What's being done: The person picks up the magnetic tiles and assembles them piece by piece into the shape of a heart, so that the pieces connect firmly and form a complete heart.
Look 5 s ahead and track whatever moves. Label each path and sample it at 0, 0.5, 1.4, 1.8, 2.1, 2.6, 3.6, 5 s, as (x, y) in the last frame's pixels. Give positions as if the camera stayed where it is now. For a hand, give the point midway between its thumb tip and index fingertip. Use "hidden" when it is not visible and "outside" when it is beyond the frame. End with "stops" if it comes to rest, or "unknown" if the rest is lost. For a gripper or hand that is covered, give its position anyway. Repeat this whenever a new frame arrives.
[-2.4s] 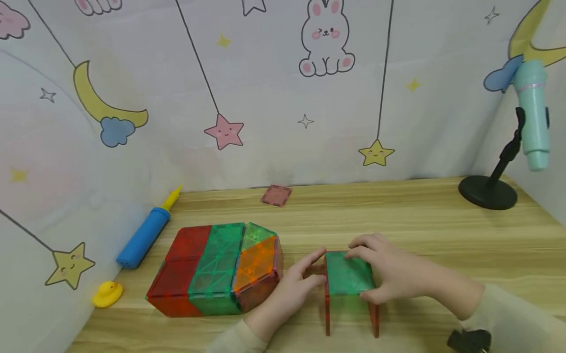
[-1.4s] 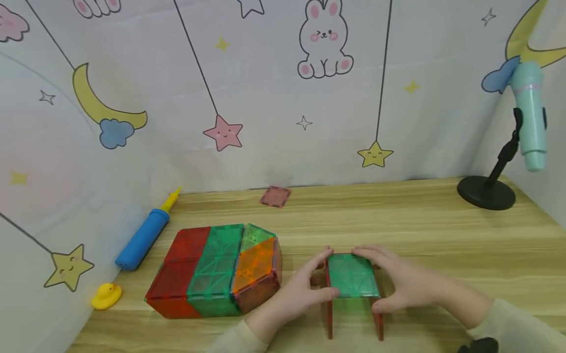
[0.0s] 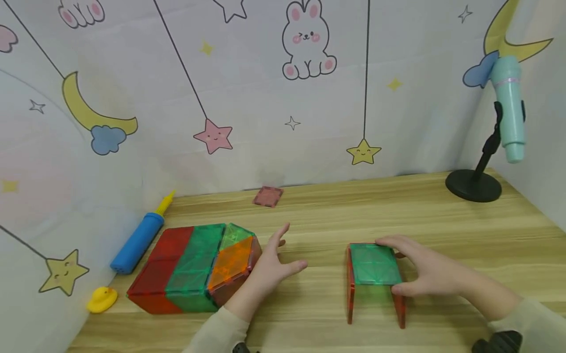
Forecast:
pink square magnetic tile: (268, 197) (268, 197) (304, 219) (320, 246) (322, 247) (316, 261) (346, 272) (375, 303)
left hand: (294, 239) (290, 206) (309, 228) (313, 241) (319, 245) (314, 258) (343, 255) (349, 280)
right hand: (375, 261) (376, 261) (378, 260) (379, 260) (378, 260) (376, 258) (364, 252) (379, 270)

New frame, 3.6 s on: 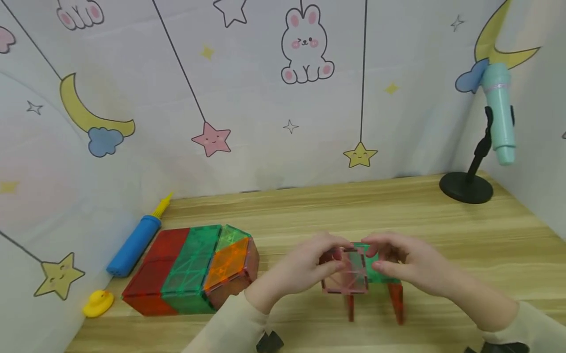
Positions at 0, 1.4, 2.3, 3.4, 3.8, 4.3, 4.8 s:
small red and green trapezoid tile assembly: (375, 277) (369, 275) (350, 272) (348, 281) (346, 275) (346, 264) (347, 264)
pink square magnetic tile: (345, 271) (374, 302) (381, 274) hidden hidden hidden hidden
left hand: (342, 255) (347, 280) (326, 261) (324, 258) (322, 252) (322, 244) (323, 242)
right hand: (363, 251) (377, 270) (360, 264) (354, 259) (355, 255) (355, 246) (355, 245)

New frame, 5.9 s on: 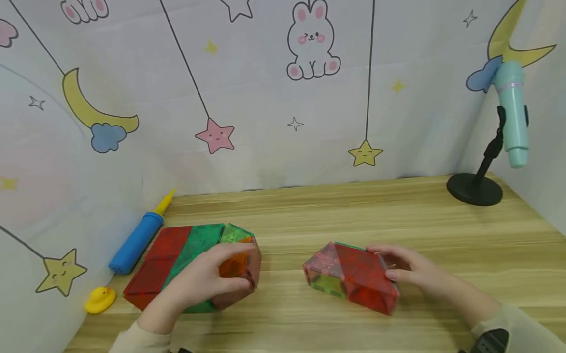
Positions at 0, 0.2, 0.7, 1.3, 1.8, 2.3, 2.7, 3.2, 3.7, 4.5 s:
large red, green and orange magnetic tile assembly: (194, 268) (194, 268) (194, 268) (197, 267) (224, 283) (258, 291) (282, 291) (293, 292) stops
small red and green trapezoid tile assembly: (352, 276) (352, 276) (350, 276) (352, 275) (352, 250) (330, 232) (309, 228) (300, 227) stops
left hand: (249, 263) (217, 262) (204, 268) (177, 248) (199, 261) (232, 264) (252, 262) (263, 260) (260, 242) (265, 234)
right hand: (369, 257) (371, 259) (368, 271) (371, 271) (367, 245) (343, 227) (322, 224) (315, 230) (333, 238) (326, 303)

